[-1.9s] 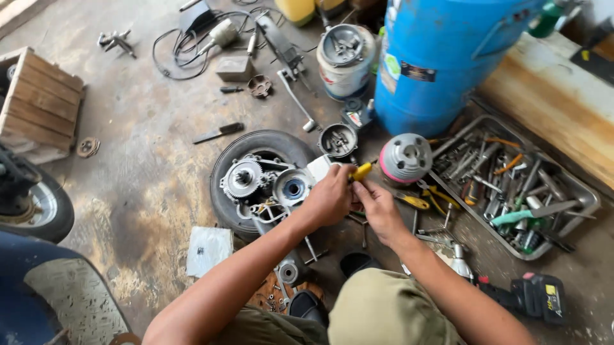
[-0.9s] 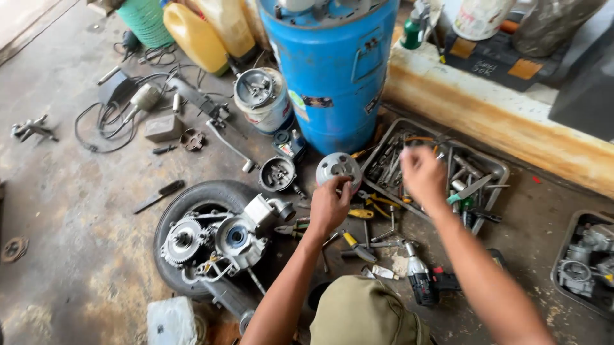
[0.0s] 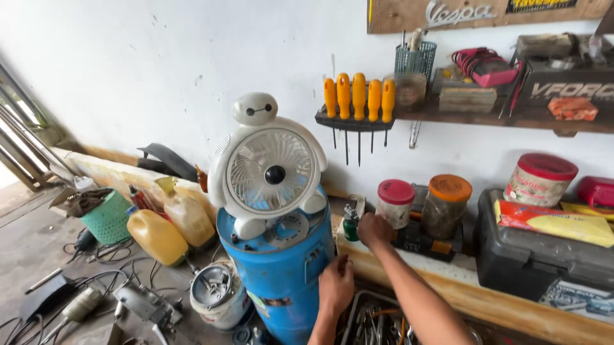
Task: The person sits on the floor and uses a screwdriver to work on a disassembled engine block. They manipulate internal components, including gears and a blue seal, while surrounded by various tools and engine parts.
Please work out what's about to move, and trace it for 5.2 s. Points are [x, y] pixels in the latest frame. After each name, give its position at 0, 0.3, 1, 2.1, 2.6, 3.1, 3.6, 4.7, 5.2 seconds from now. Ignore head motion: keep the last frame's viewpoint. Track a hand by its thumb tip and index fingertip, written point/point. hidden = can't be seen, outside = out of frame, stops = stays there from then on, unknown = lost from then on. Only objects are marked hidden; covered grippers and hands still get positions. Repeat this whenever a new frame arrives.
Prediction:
green pump oil can with long spout: [351, 224] [375, 281] outside outside outside outside outside outside outside
left hand: [349, 266]/[345, 259] [370, 294]/[346, 273] outside outside outside outside outside outside outside
right hand: [367, 225]/[367, 229] [397, 260]/[399, 263] outside outside outside outside outside outside outside

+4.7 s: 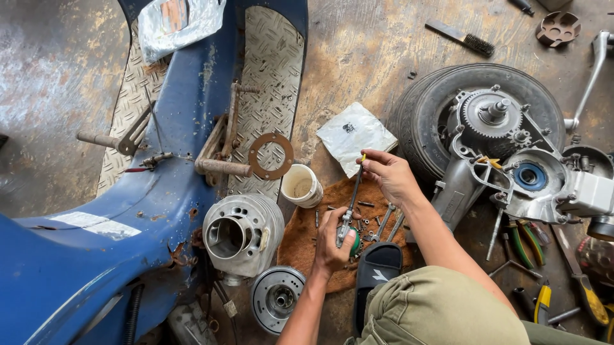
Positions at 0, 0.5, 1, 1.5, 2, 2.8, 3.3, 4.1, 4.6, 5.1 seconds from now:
green pump oil can with long spout: [348, 237] [346, 226] [352, 214] [353, 211] [355, 214] [356, 216] [350, 218] [389, 201] [397, 202] [399, 202]
left hand: [351, 235]/[353, 213] [352, 219]/[351, 201] [358, 210]/[358, 195] [358, 206]/[359, 194] [360, 208]/[361, 195] [362, 211]/[363, 196] [354, 215]/[354, 198] [394, 199]/[396, 175] [402, 203]/[402, 180] [402, 202]/[401, 179]
right hand: [363, 163]/[364, 151] [361, 155]/[362, 145] [377, 173]/[383, 164] [367, 169]/[369, 165] [363, 172]/[367, 168] [370, 172]/[372, 170] [380, 176]/[370, 158] [563, 174]/[532, 156] [514, 220]/[512, 192] [515, 219]/[508, 191]

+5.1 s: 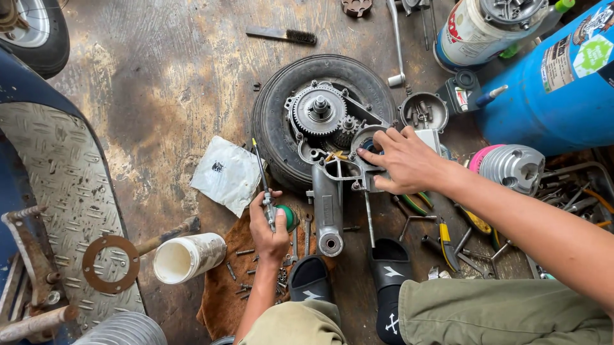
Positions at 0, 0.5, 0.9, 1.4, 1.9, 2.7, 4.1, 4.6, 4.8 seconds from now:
green pump oil can with long spout: [278, 215] [274, 204] [276, 201] [277, 170] [297, 126] [287, 134] [291, 138] stops
left hand: [280, 213]/[270, 192] [276, 202]/[265, 176] [277, 199]/[268, 172] [282, 162]/[277, 133] [302, 117]/[299, 85] [294, 130]/[290, 99] [299, 134]/[294, 101] [304, 132]/[299, 101] [305, 136]/[300, 103]

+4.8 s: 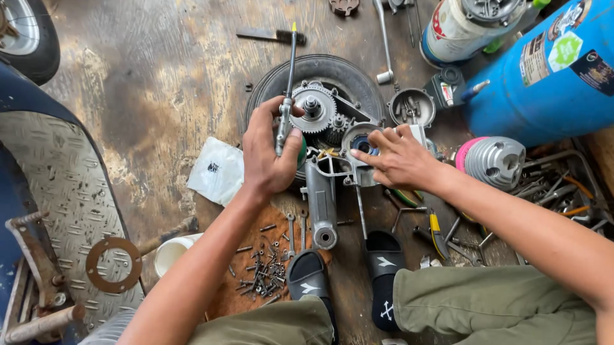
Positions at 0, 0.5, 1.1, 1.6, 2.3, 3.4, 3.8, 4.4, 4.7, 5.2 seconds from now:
green pump oil can with long spout: [290, 137] [290, 137] [290, 138] [293, 140] [301, 139] [312, 185] [293, 215] [339, 206] stops
left hand: [299, 134]/[292, 101] [300, 135]/[293, 100] [302, 137]/[297, 103] [303, 140]/[297, 106] [310, 142]/[306, 107] [325, 191]/[337, 158] [306, 224]/[313, 186] [345, 216]/[352, 196] stops
right hand: [376, 168]/[358, 151] [370, 166]/[354, 142] [373, 161]/[368, 135] [372, 157]/[366, 136] [371, 162]/[376, 138] [407, 129]/[394, 104] [404, 138]/[394, 107] [406, 174]/[408, 138] [394, 178]/[387, 137] [393, 180]/[383, 136]

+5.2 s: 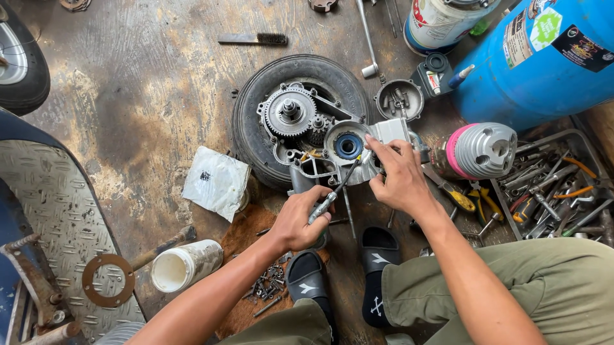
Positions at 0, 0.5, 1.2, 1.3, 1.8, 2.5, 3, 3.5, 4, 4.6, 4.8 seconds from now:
green pump oil can with long spout: [321, 209] [319, 209] [311, 213] [306, 215] [299, 212] [299, 211] [295, 210] stops
left hand: [328, 218]/[333, 198] [324, 218]/[331, 199] [317, 221]/[325, 199] [316, 221]/[322, 194] [307, 218]/[317, 191] [308, 216]/[317, 189] [305, 215]/[313, 187] [303, 215]/[311, 188] stops
right hand: [379, 179]/[366, 136] [378, 180]/[366, 140] [371, 181]/[361, 154] [371, 182]/[361, 156] [372, 178]/[360, 157] [375, 176]/[364, 153] [372, 174]/[359, 155] [374, 173]/[357, 157] [373, 178]/[355, 158] [369, 180]/[348, 161] [373, 180]/[357, 159]

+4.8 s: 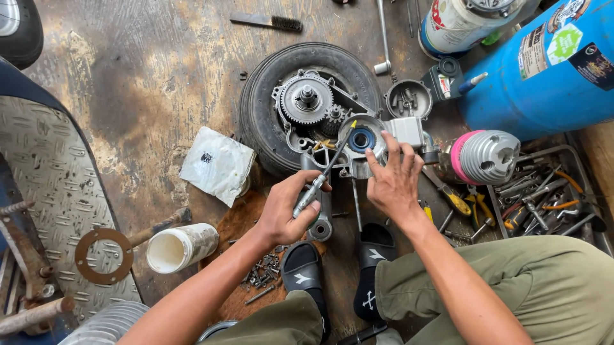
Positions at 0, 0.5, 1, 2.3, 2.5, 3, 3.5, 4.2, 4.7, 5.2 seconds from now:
green pump oil can with long spout: [308, 199] [307, 198] [308, 197] [310, 194] [308, 193] [306, 192] [312, 191] [309, 185] stops
left hand: [318, 205]/[325, 177] [318, 205]/[326, 177] [318, 204]/[325, 177] [318, 201]/[326, 174] [317, 200]/[325, 174] [314, 199]/[323, 172] [320, 199]/[328, 172] [319, 191]/[324, 162] stops
right hand: [381, 177]/[367, 155] [385, 175]/[371, 155] [383, 173]/[372, 155] [382, 166]/[377, 145] [383, 169]/[376, 149] [385, 163]/[377, 149] [379, 166]/[377, 147] [378, 167]/[380, 152] [378, 170]/[378, 147] [377, 172]/[378, 151]

